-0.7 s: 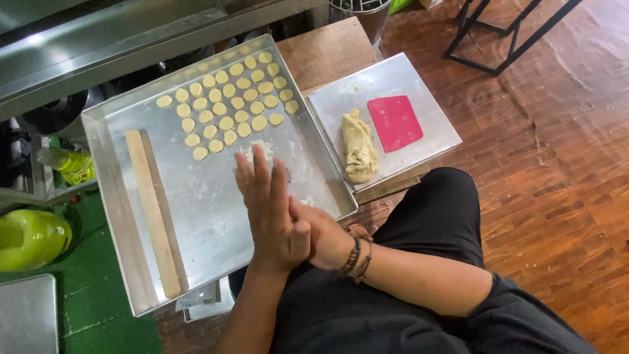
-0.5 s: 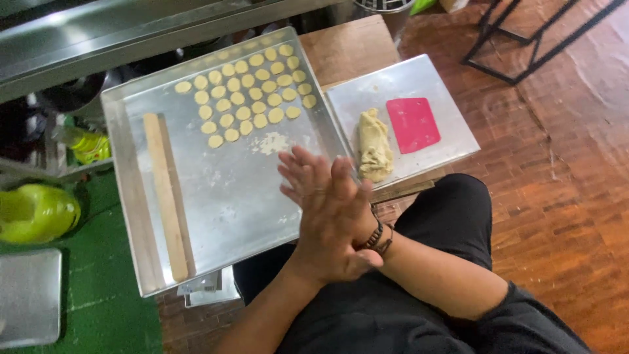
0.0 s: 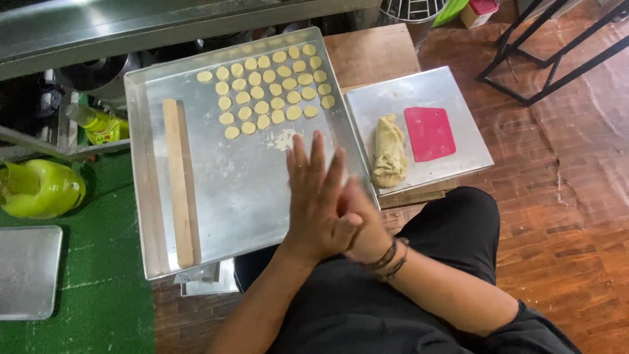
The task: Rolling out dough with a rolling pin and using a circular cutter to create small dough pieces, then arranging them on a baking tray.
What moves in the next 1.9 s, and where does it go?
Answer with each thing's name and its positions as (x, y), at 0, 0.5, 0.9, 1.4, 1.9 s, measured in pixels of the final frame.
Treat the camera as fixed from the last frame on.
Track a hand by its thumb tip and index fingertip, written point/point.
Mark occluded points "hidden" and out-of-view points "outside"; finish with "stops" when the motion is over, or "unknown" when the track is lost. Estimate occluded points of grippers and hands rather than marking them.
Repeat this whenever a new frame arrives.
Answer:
left hand: (368, 231)/(355, 155) (385, 242)/(369, 164) (373, 236)/(356, 160) (362, 214)/(335, 147) (366, 230)/(348, 157)
right hand: (360, 173)/(317, 165) (352, 163)/(313, 165) (358, 148)/(306, 143) (332, 161)/(296, 166) (320, 176)/(291, 169)

